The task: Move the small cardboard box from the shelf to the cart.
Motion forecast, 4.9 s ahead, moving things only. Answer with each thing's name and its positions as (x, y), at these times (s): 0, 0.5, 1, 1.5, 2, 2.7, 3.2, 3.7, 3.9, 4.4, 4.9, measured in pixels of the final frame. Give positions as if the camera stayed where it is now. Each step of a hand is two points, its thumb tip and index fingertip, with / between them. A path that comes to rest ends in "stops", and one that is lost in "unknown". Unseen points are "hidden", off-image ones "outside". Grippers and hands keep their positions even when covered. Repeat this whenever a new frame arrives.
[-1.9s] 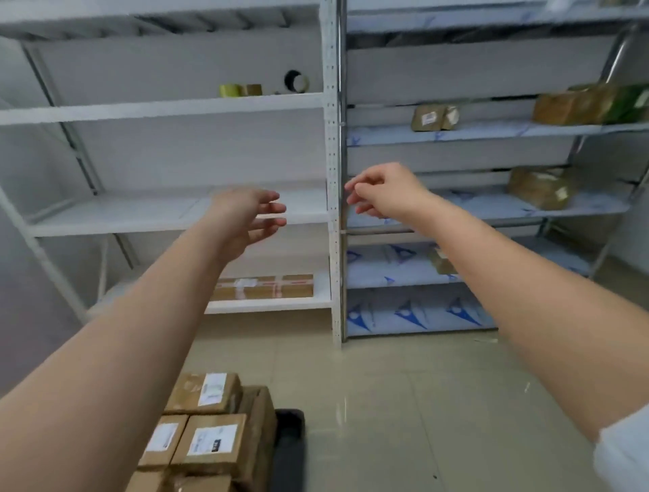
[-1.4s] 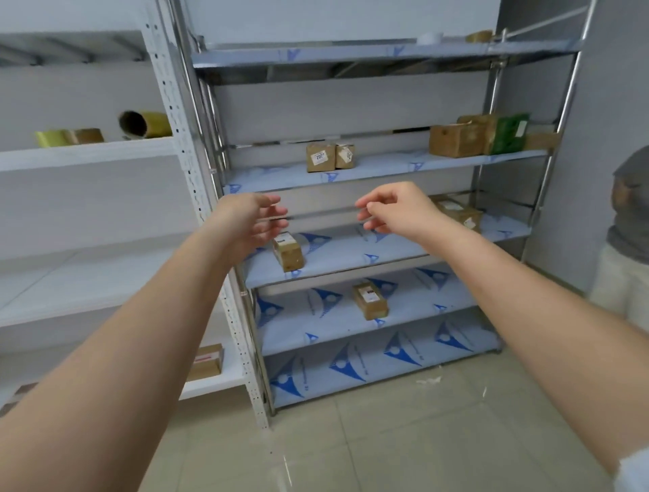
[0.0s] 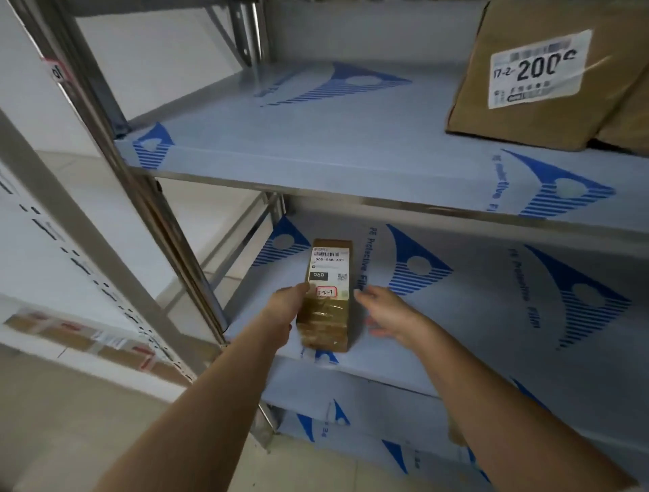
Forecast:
small narrow taped cardboard box: (328, 294) (323, 304) (179, 461) hidden hidden hidden hidden hidden hidden hidden hidden
left hand: (310, 287)/(309, 297) (304, 298)/(309, 304) outside/(131, 483) unknown
right hand: (356, 291)/(359, 290) (342, 278)/(343, 295) (188, 383)/(239, 351) unknown

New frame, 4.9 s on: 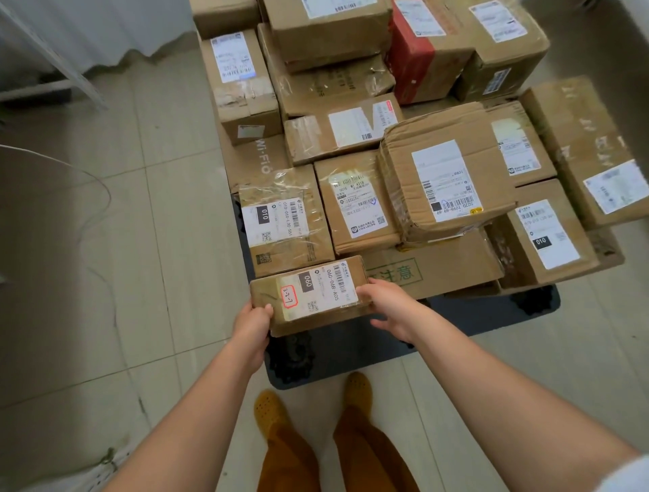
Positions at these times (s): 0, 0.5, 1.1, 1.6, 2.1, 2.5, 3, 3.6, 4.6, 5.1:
small narrow taped cardboard box: (310, 295) (320, 297) (404, 283) (453, 259) (468, 257) (471, 266) stops
left hand: (272, 306)/(274, 295) (277, 318)/(278, 306) (367, 295)/(365, 285) (433, 280)/(438, 269) (451, 264)/(457, 266) outside unknown
right hand: (354, 291)/(360, 282) (373, 295)/(369, 290) (459, 280)/(466, 277) (516, 258)/(529, 242) (560, 258)/(562, 244) outside unknown

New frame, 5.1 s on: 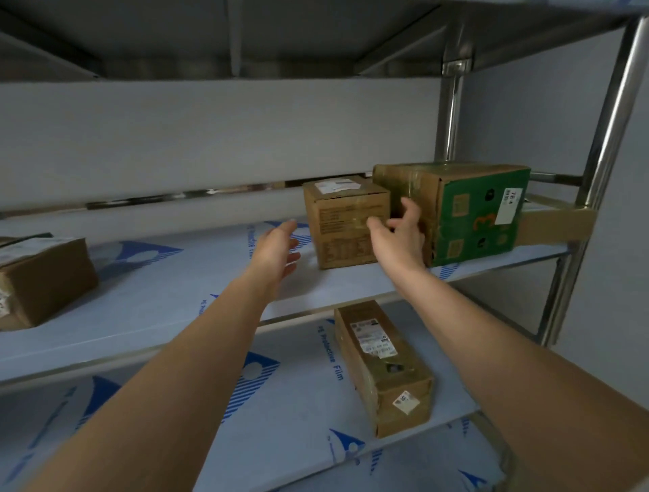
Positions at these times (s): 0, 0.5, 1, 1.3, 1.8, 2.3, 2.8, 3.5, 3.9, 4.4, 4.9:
brown cardboard box with printed end: (347, 220) (299, 220) (295, 230) (285, 234) (211, 233) hidden hidden hidden hidden hidden hidden
left hand: (294, 223)/(296, 230) (238, 223)/(256, 235) (216, 232)/(240, 236) (208, 223)/(239, 235) (141, 221)/(183, 231) unknown
right hand: (371, 219)/(404, 196) (343, 203)/(343, 210) (342, 203)/(317, 217) (332, 205)/(302, 221) (286, 203)/(250, 223) unknown

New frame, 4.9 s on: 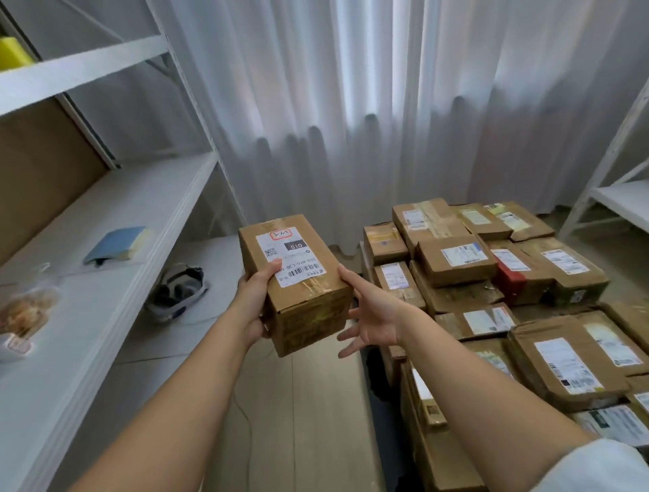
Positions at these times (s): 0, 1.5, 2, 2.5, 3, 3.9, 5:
brown cardboard box with printed end: (294, 282) (385, 235) (362, 255) (377, 259) (392, 284) (392, 296) (403, 298)
left hand: (279, 259)/(275, 268) (369, 189)/(366, 195) (355, 208)/(353, 211) (373, 208)/(369, 211) (388, 229)/(383, 233) (390, 237)/(382, 239) (388, 247)/(384, 249)
right hand: (334, 271)/(336, 285) (405, 202)/(402, 221) (383, 226)/(381, 234) (396, 227)/(392, 236) (412, 253)/(409, 261) (415, 263)/(411, 278) (414, 275)/(421, 287)

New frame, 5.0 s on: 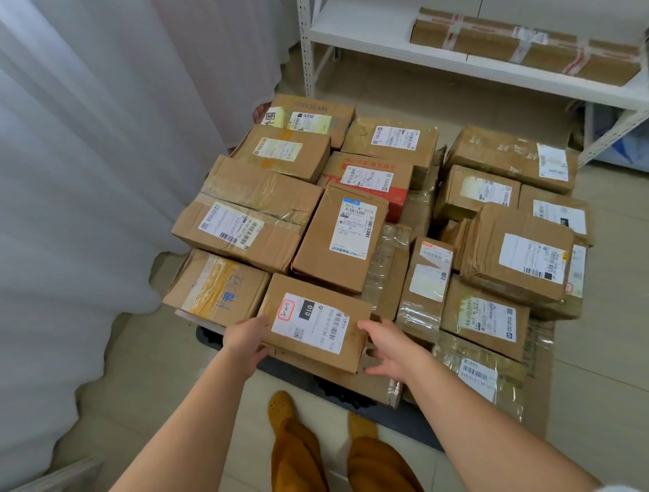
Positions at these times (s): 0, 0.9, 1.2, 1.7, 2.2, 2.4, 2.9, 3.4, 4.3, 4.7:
left hand: (269, 322)/(257, 323) (245, 323)/(235, 327) (267, 322)/(262, 321) (449, 300)/(445, 296) unknown
right hand: (354, 326)/(364, 322) (349, 337)/(352, 322) (384, 326)/(378, 320) (611, 356)/(583, 340) unknown

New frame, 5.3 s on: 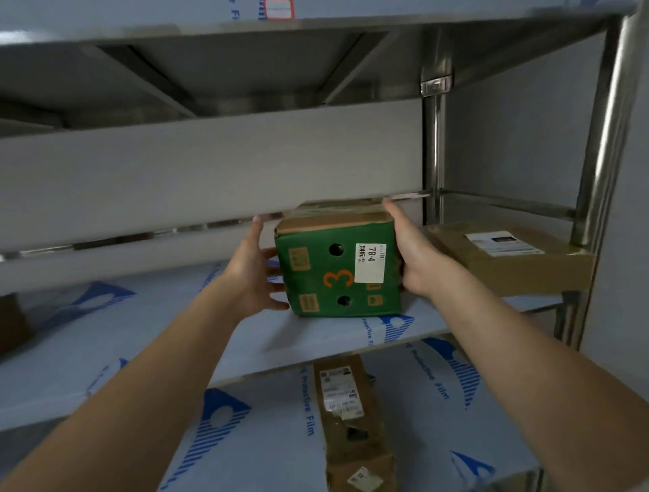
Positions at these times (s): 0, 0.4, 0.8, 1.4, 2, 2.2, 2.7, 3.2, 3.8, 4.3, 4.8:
green and brown fruit carton: (339, 260) (233, 275) outside hidden hidden hidden hidden hidden hidden hidden hidden
left hand: (260, 219)/(286, 255) (135, 237)/(182, 270) unknown
right hand: (381, 200)/(362, 236) (278, 220)/(265, 250) outside unknown

